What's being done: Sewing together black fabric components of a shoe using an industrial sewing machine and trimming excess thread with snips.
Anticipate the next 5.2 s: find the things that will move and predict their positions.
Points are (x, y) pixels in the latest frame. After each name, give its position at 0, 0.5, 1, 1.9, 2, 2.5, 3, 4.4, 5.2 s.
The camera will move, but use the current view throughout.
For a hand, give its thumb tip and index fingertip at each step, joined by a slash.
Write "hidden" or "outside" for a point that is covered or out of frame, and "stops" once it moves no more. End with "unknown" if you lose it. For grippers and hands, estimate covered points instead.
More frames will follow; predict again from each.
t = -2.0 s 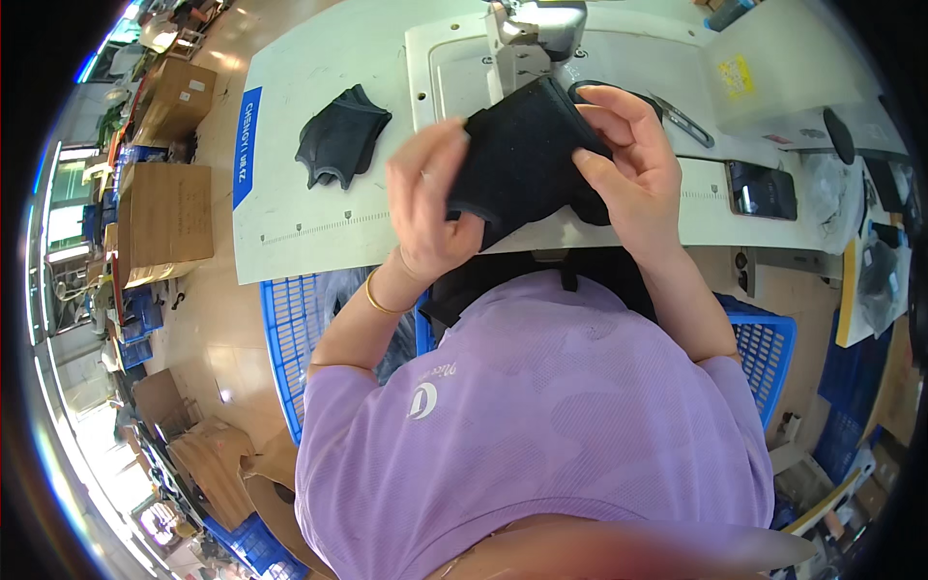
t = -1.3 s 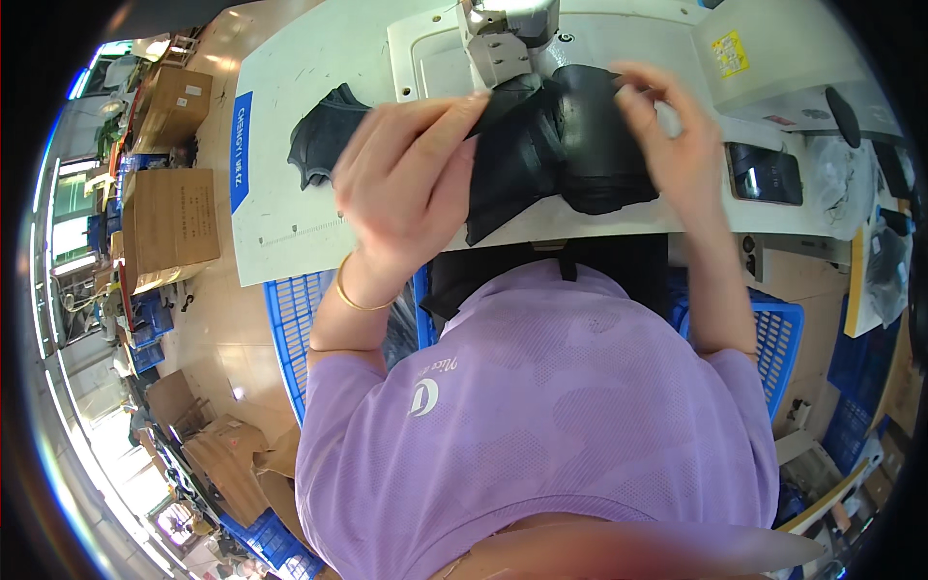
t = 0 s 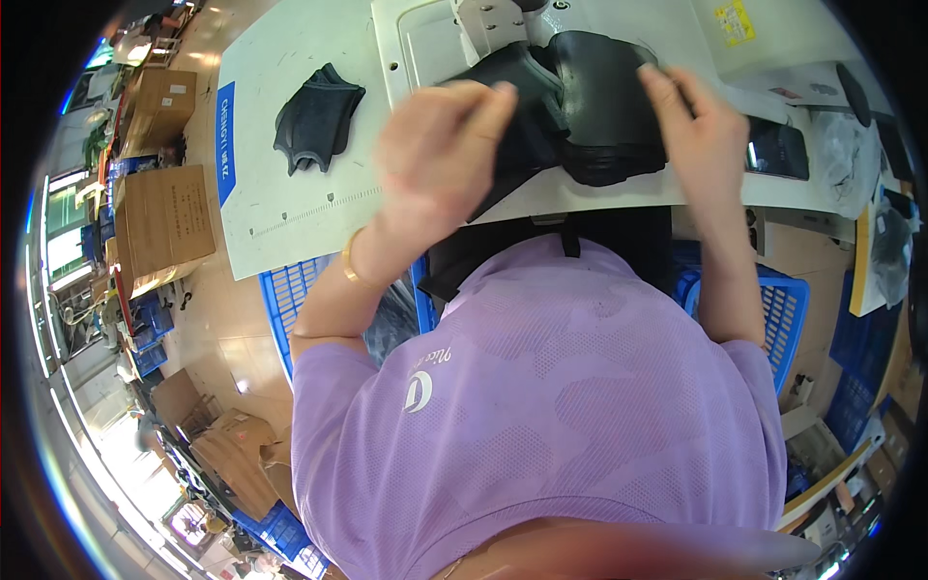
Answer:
metal thread snips: (671, 108) (704, 88) stops
stitched black fabric and leather shoe piece: (510, 90) (539, 130) (565, 125) (618, 130) (618, 131) (610, 137) (612, 135) (309, 102) (309, 102)
black fabric shoe lining piece: hidden (465, 99) (465, 99) (465, 99) (465, 99) (465, 99) (465, 99) (505, 113) (480, 125)
black leather shoe panel: (606, 94) (606, 94) (606, 94) hidden hidden hidden hidden (609, 96) (626, 66)
left hand: (487, 110)/(512, 90) (487, 95)/(507, 75) (495, 104)/(516, 72) (575, 178)/(579, 141) (579, 186)/(583, 152) (578, 186)/(583, 156) (577, 187)/(582, 157) (511, 95)/(481, 67) (481, 87)/(475, 67)
right hand: (642, 80)/(654, 78) (640, 113)/(623, 80) (614, 125)/(609, 101) (612, 87)/(593, 100) (614, 77)/(591, 88) (601, 75)/(578, 88) (596, 72)/(578, 101) (631, 80)/(667, 67) (679, 66)/(686, 59)

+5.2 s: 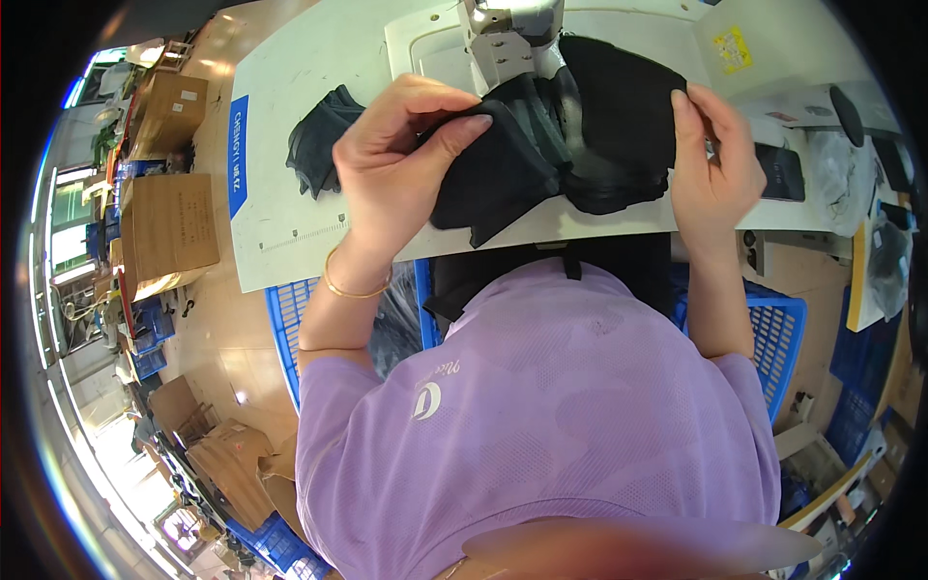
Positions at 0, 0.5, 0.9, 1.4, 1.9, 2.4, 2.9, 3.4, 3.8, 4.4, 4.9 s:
black fabric shoe lining piece: (486, 162) (532, 174) (536, 168) (525, 151) (493, 119) (477, 97) (470, 74) (464, 70) (464, 62) (458, 63) (447, 57)
black leather shoe panel: (624, 104) (573, 160) (570, 148) (552, 124) (525, 132) (502, 140) (479, 148) (475, 143) (477, 131) (465, 132) (453, 124)
left hand: (487, 125)/(482, 107) (541, 137)/(522, 120) (543, 117)/(535, 97) (522, 94)/(518, 76) (466, 59)/(462, 41) (452, 30)/(456, 16) (460, 4)/outside outside outside (446, 9)/outside (447, 8)/outside
right hand: (674, 100)/(681, 92) (579, 139)/(571, 118) (576, 133)/(574, 117) (566, 116)/(561, 103) (569, 134)/(560, 129) (548, 110)/(538, 115) (539, 80)/(529, 89) unknown

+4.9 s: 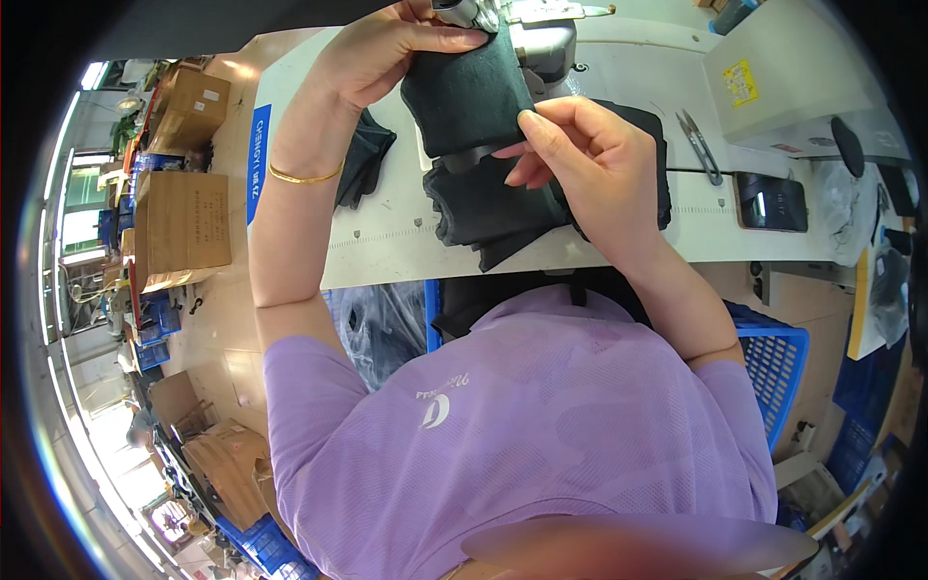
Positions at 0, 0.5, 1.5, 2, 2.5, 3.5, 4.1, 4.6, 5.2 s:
black fabric shoe lining piece: (464, 93) (461, 75) (500, 60) (492, 50) (491, 46) (493, 44) (481, 58) (480, 60) (469, 49)
black leather shoe panel: (467, 157) (459, 131) hidden hidden hidden hidden hidden hidden hidden
left hand: (466, 43)/(472, 14) (451, 14)/outside (488, 82)/(491, 56) (492, 102)/(506, 80) (482, 95)/(506, 72) (464, 70)/(486, 43) (461, 45)/(481, 31) (466, 43)/(481, 29) (461, 36)/(458, 16)
right hand: (526, 120)/(516, 128) (522, 86)/(508, 96) (535, 80)/(520, 84) (535, 80)/(516, 95) (530, 82)/(521, 103) (525, 83)/(505, 97) (514, 97)/(500, 114) (531, 102)/(514, 116) (702, 138)/(714, 127)

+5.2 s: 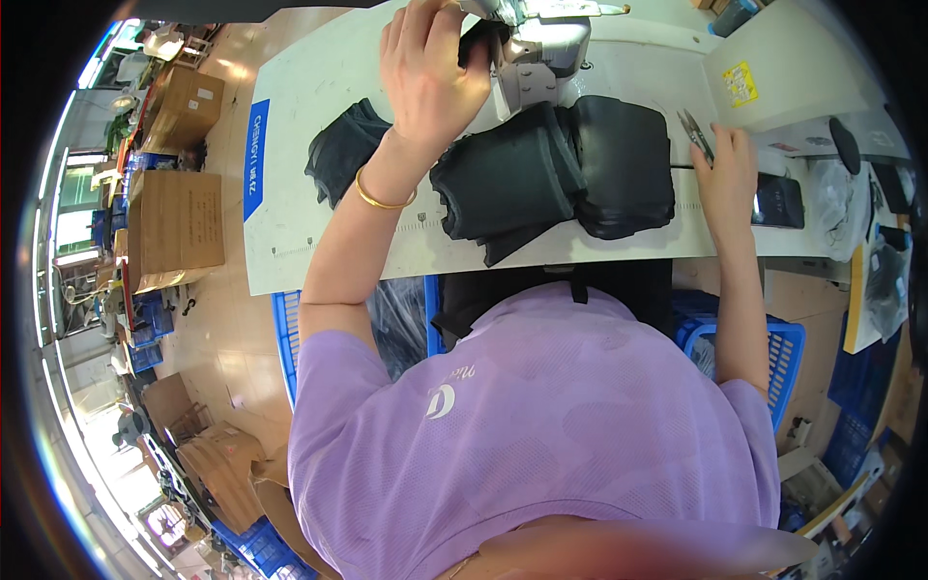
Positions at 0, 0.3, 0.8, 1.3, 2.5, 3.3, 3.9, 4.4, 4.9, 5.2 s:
metal thread snips: (699, 139) (712, 118) (564, 127) (546, 116) (685, 111) stops
black fabric shoe lining piece: (480, 43) (448, 45) (484, 167) (480, 167) (355, 151) stops
black fabric shoe lining piece: (503, 174) (503, 174) (503, 174) (503, 174) (529, 172) (535, 175) (498, 149) (546, 191) stops
black leather shoe panel: (624, 159) (624, 159) (624, 159) (624, 159) (624, 159) (615, 160) (656, 120) (583, 172) (573, 164) (571, 164)
left hand: (472, 31)/(470, 10) (426, 80)/(434, 49) (460, 230)/(471, 178) (460, 211)/(471, 185) (530, 148)/(515, 126) (521, 147)/(525, 141) (482, 114)/(475, 101) (537, 136)/(535, 126) (541, 131)/(537, 118) (549, 128)/(544, 110)
right hand: (703, 137)/(715, 126) (712, 134)/(718, 127) (561, 141)/(564, 153) (554, 129)/(561, 147) (644, 141)/(669, 116) (644, 143)/(663, 123) (695, 123)/(706, 113) (590, 151)/(579, 131) (584, 144)/(576, 130) (583, 141)/(575, 127)

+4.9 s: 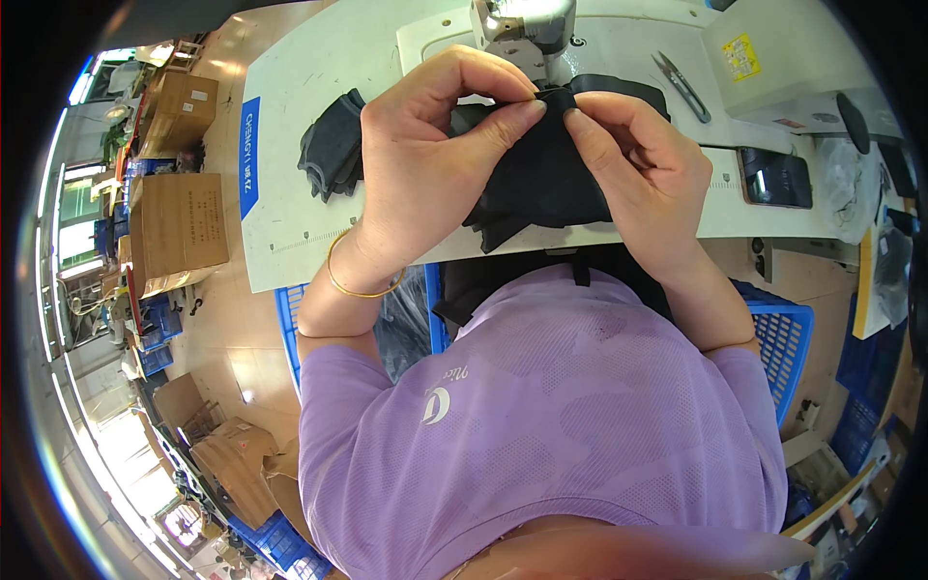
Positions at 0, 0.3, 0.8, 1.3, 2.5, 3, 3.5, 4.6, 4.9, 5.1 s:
black fabric shoe lining piece: (536, 168) (538, 168) (496, 130) (487, 120) (475, 80) (481, 73) (468, 78) (458, 70) (455, 55) (449, 43)
black leather shoe panel: (568, 145) (568, 145) hidden hidden (480, 151) (489, 137) (480, 142) (454, 128) (450, 108) (446, 95)
left hand: (530, 113)/(524, 99) (537, 109)/(531, 90) (472, 68)/(467, 52) (471, 55)/(469, 41) (472, 13)/(420, 14) (468, 5)/outside (486, 28)/(489, 24) (460, 10)/outside (444, 10)/outside (432, 7)/outside
right hand: (576, 124)/(567, 109) (574, 121)/(566, 106) (563, 141)/(557, 124) (563, 122)/(551, 125) (549, 82)/(535, 95) (543, 95)/(530, 104) (549, 99)/(528, 112) (538, 71)/(514, 85) (530, 54)/(508, 68) (519, 45)/(498, 58)

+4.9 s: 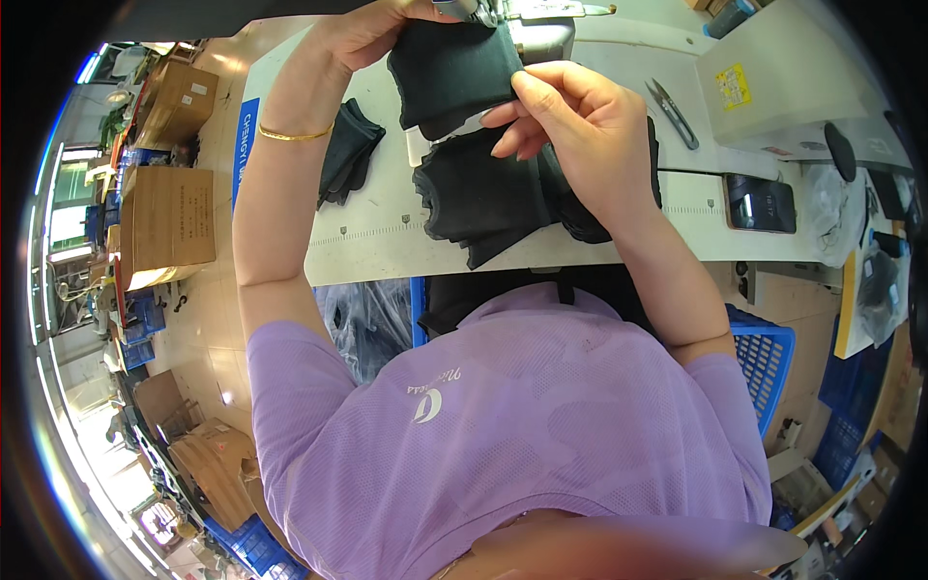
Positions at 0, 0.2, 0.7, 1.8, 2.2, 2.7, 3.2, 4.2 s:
black fabric shoe lining piece: (452, 72) (448, 61) (475, 61) (479, 42) (478, 40) (480, 33) (481, 33) (471, 51)
left hand: (445, 27)/outside (434, 23)/outside (491, 82)/(470, 38) (494, 105)/(508, 73) (477, 98)/(495, 68) (464, 82)/(482, 49) (455, 54)/(478, 31) (461, 39)/(475, 23)
right hand: (524, 77)/(502, 90) (514, 68)/(494, 80) (519, 85)/(511, 73) (528, 79)/(515, 100) (522, 74)/(507, 95) (517, 63)/(498, 86) (515, 82)/(495, 102) (503, 112)/(488, 131)

